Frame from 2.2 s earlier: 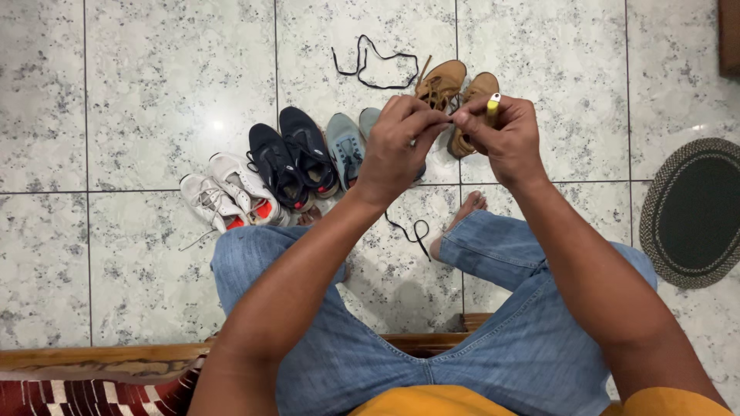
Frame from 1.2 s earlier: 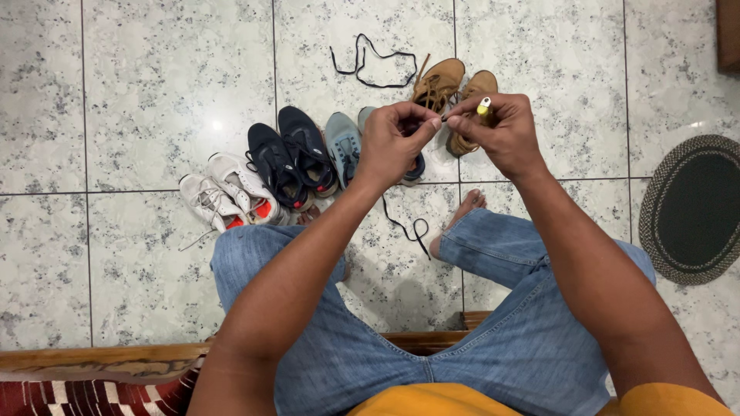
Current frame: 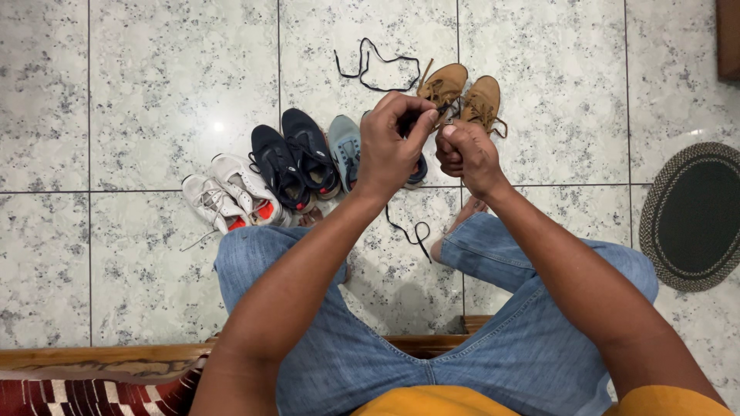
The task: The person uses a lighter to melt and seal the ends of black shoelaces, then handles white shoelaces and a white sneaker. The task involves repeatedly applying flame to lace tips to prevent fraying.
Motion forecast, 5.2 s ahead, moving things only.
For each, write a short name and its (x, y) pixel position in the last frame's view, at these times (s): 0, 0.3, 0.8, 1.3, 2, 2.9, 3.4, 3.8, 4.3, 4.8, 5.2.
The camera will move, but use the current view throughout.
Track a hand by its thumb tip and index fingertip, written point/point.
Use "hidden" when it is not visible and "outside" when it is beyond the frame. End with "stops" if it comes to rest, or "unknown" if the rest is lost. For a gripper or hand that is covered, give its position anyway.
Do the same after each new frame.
yellow lighter: (446, 124) (446, 123) (449, 119) (455, 114) (446, 123) (512, 86) (549, 99) (539, 131) (554, 118) (520, 118) (481, 134)
left hand: (433, 111)/(430, 110) (433, 111)/(430, 110) (430, 110)/(429, 107) (434, 115)/(432, 113) (429, 108)/(430, 115) (434, 119)/(431, 116) (454, 142)/(453, 132) (451, 140)/(451, 133) (451, 141)/(451, 131) (437, 131)/(433, 114) (439, 131)/(432, 108)
right hand: (449, 128)/(456, 151) (449, 128)/(456, 151) (449, 127)/(453, 148) (455, 121)/(462, 142) (446, 131)/(451, 150) (509, 90)/(489, 110) (514, 104)/(506, 105) (485, 127)/(488, 121) (515, 102)/(510, 106) (488, 115)/(485, 108) (448, 139)/(447, 139)

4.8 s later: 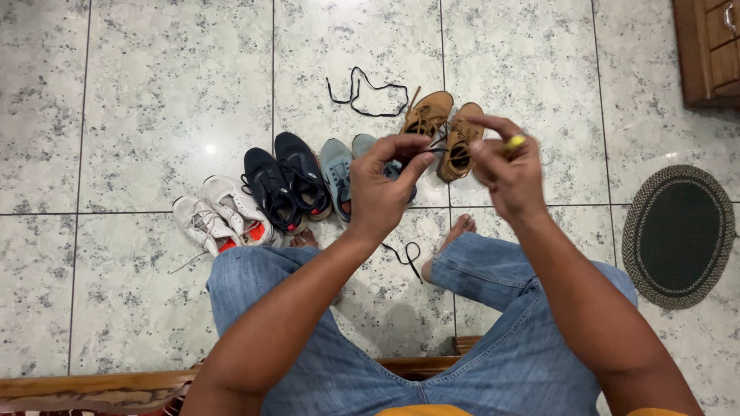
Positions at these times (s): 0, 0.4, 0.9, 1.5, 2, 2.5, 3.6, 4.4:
yellow lighter: (512, 144) (474, 159) (490, 155) (484, 154) (491, 152) (485, 155) (472, 164) (477, 157)
black shoelace: (395, 252) (396, 252) (393, 214) (390, 211) (392, 213) (394, 211) (386, 226) (393, 212)
left hand: (430, 157)/(426, 141) (432, 156)/(424, 134) (385, 116)/(382, 104) (436, 168)/(433, 139) (410, 135)/(418, 150) (416, 140)/(415, 163) (438, 162)/(420, 181) (434, 162)/(422, 137)
right hand: (481, 141)/(477, 133) (441, 164)/(440, 164) (463, 168)/(460, 169) (458, 168)/(458, 173) (463, 166)/(464, 171) (458, 168)/(460, 174) (437, 173)/(435, 165) (442, 167)/(440, 162)

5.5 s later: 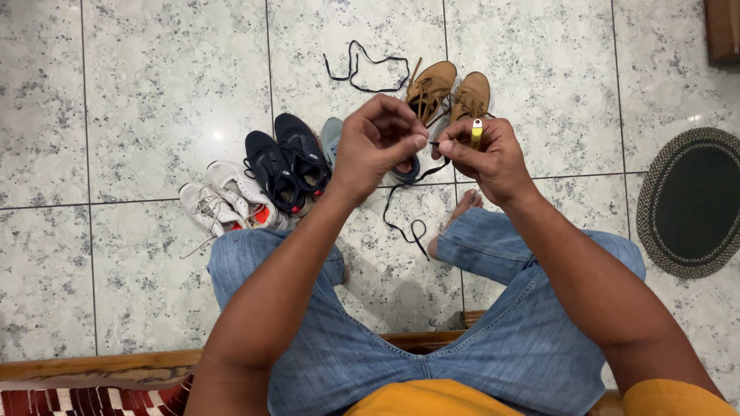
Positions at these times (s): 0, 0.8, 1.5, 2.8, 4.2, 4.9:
yellow lighter: (476, 132) (691, 31) (710, 49) (470, 138) (450, 138) (443, 133)
black shoelace: (392, 192) (451, 139) (539, 74) (426, 181) (425, 189) (416, 189)
left hand: (421, 139)/(412, 119) (404, 143)/(407, 142) (303, 105)/(306, 119) (422, 131)/(429, 128) (409, 117)/(407, 108) (424, 130)/(421, 119)
right hand: (446, 142)/(442, 144) (656, 22)/(661, 10) (679, 44)/(677, 63) (449, 149)/(445, 149) (448, 146)/(463, 165) (446, 143)/(454, 163)

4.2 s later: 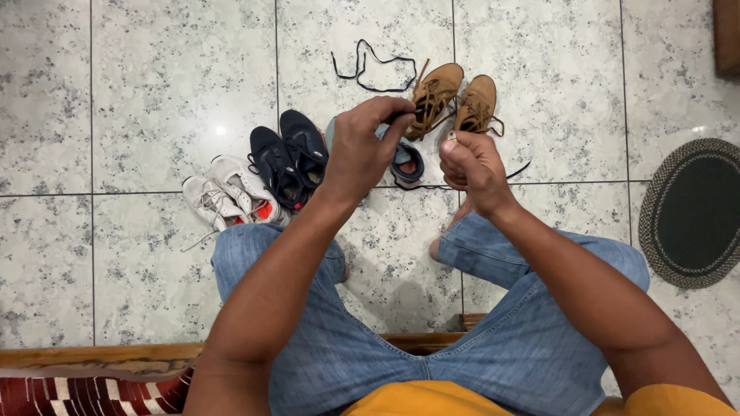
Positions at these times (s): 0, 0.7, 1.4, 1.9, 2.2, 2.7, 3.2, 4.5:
yellow lighter: (452, 138) (445, 132) (444, 135) (446, 131) (499, 116) (514, 108) (508, 113) (500, 119)
left hand: (411, 115)/(409, 106) (426, 128)/(423, 117) (426, 122)/(421, 119) (425, 121)/(421, 118) (431, 129)/(426, 123) (435, 132)/(429, 126) stops
right hand: (450, 145)/(464, 165) (448, 142)/(455, 163) (445, 145)/(453, 164) (449, 140)/(455, 161) (451, 136)/(454, 114) (467, 121)/(469, 107) (463, 120)/(464, 114) (458, 125)/(454, 120)

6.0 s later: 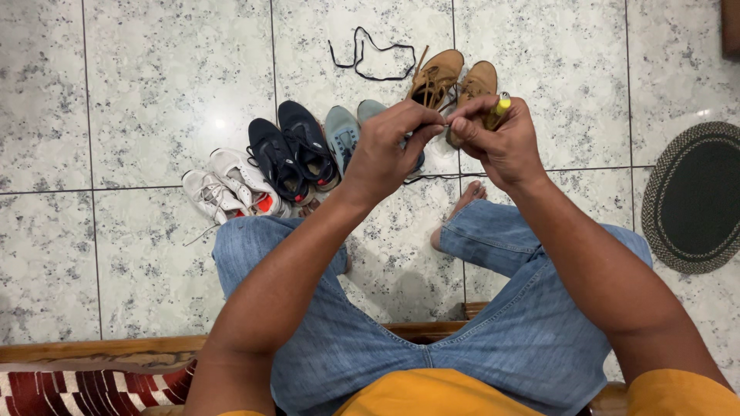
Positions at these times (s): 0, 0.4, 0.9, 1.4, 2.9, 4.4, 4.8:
yellow lighter: (499, 109) (480, 115) (546, 90) (486, 148) (388, 73) (462, 144) (474, 121)
black shoelace: (421, 177) (421, 179) (360, 101) (418, 197) (385, 229) stops
black shoelace: (370, 52) (370, 52) (370, 52) (370, 52) (342, 70) (419, 183) (412, 185)
left hand: (441, 129)/(438, 121) (442, 124)/(444, 117) (74, 62)/(92, 71) (362, 160)/(361, 161) (356, 137)/(338, 118) (398, 109)/(392, 110) (429, 154)/(419, 112)
right hand: (457, 122)/(453, 119) (440, 135)/(439, 123) (520, 121)/(522, 123) (465, 172)/(455, 164) (370, 82)/(355, 81) (444, 145)/(432, 148) (437, 132)/(432, 130)

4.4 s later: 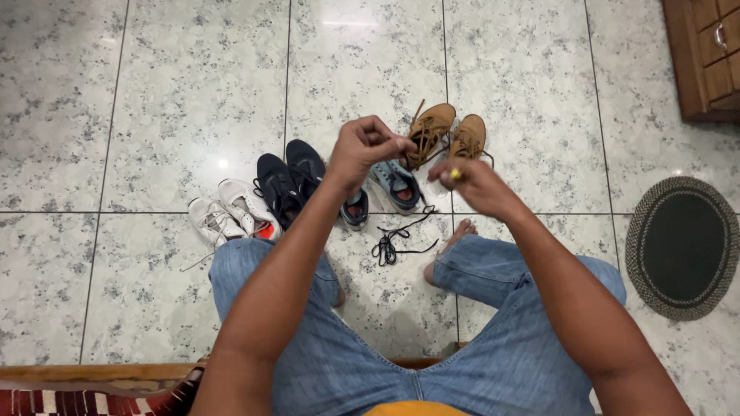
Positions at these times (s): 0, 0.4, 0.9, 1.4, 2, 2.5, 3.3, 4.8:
yellow lighter: (456, 174) (466, 154) (474, 150) (481, 148) (477, 149) (478, 148) (487, 143) (435, 152)
black shoelace: (421, 199) (414, 203) (415, 198) (416, 177) (418, 177) (418, 177) (420, 198) (416, 201)
left hand: (400, 140)/(395, 142) (427, 182)/(418, 145) (429, 170)/(427, 163) (409, 138)/(414, 129) (408, 138)/(406, 124) (413, 143)/(410, 129) (430, 158)/(429, 155) (423, 143)/(420, 136)
right hand: (439, 174)/(429, 177) (434, 162)/(429, 161) (441, 156)/(439, 159) (447, 152)/(449, 157) (445, 155)/(445, 158) (444, 154)/(446, 157) (458, 142)/(447, 143) (436, 162)/(437, 175)

